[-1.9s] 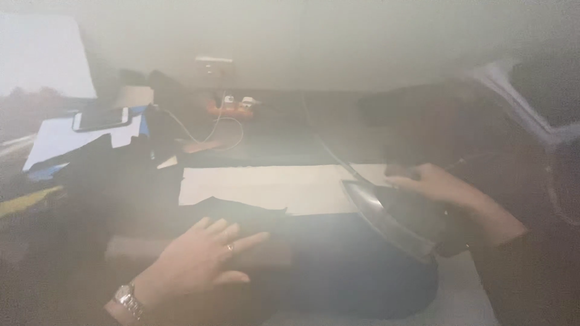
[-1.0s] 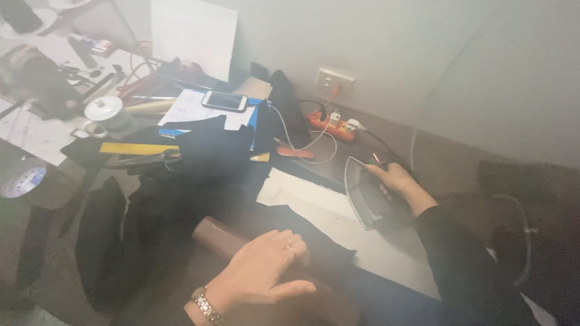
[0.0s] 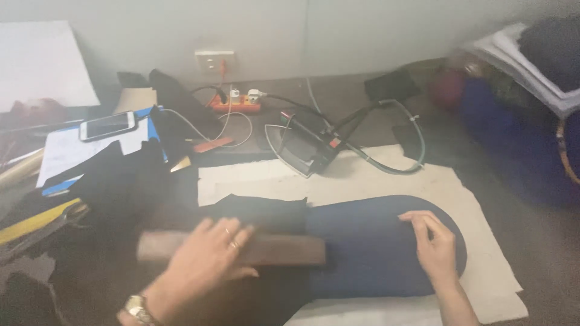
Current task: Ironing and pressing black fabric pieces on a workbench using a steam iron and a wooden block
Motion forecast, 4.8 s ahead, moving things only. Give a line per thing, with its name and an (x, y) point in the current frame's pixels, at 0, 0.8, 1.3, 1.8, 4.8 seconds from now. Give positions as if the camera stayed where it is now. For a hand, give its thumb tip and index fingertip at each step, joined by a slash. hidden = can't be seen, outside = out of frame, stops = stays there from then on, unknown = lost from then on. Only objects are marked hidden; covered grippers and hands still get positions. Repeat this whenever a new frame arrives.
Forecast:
wooden block: (232, 249) (230, 176) stops
black fabric trouser leg: (222, 274) (222, 274) (220, 244) (227, 285) (327, 250)
left hand: (256, 273)/(250, 224) (227, 181)/(240, 169) unknown
right hand: (418, 216)/(402, 222) (404, 229)/(389, 236) (295, 201)/(300, 208) (289, 207)/(283, 203) (449, 199)/(439, 184)

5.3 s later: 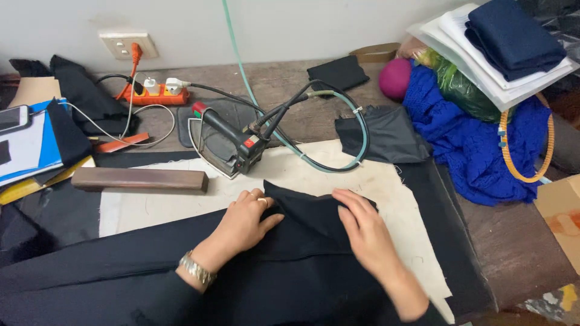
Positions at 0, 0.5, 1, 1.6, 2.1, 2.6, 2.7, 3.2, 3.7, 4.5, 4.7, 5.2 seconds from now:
left hand: (281, 218)/(274, 208) (283, 204)/(274, 202) (331, 269)/(331, 250) (332, 274)/(331, 246) (329, 270)/(327, 245) (331, 260)/(324, 239) (334, 262)/(325, 238) (350, 282)/(334, 236) (341, 276)/(331, 239) (318, 266)/(301, 231) (318, 273)/(296, 229) (310, 267)/(292, 229)
right hand: (342, 210)/(333, 194) (320, 267)/(339, 215) (399, 202)/(378, 219) (361, 220)/(363, 227) (386, 216)/(373, 224) (380, 222)/(367, 220) (382, 215)/(375, 211) (381, 206)/(376, 209) (330, 247)/(321, 214) (325, 273)/(325, 214) (323, 271)/(322, 214) (316, 260)/(309, 216)

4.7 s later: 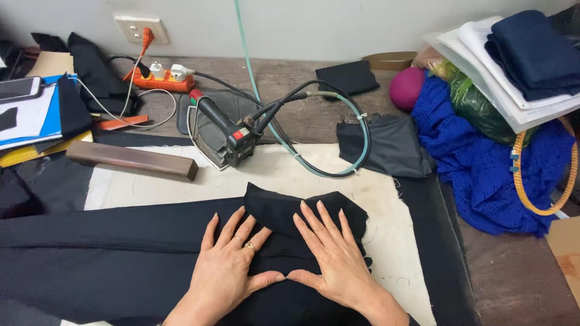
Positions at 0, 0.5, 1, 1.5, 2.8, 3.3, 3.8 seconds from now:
steam iron: (223, 132) (223, 132) (223, 132) (218, 133) (351, 265) (268, 258) (396, 270)
left hand: (283, 276)/(269, 228) (275, 269)/(263, 227) (263, 267)/(257, 224) (241, 227)/(251, 220) (236, 270)/(227, 217) (190, 274)/(186, 205) (190, 275)/(182, 205)
right hand: (286, 275)/(294, 216) (281, 262)/(280, 215) (284, 202)/(277, 169) (195, 112)/(219, 109) (344, 244)/(358, 253) (242, 255)/(294, 245) (399, 244)/(402, 253)

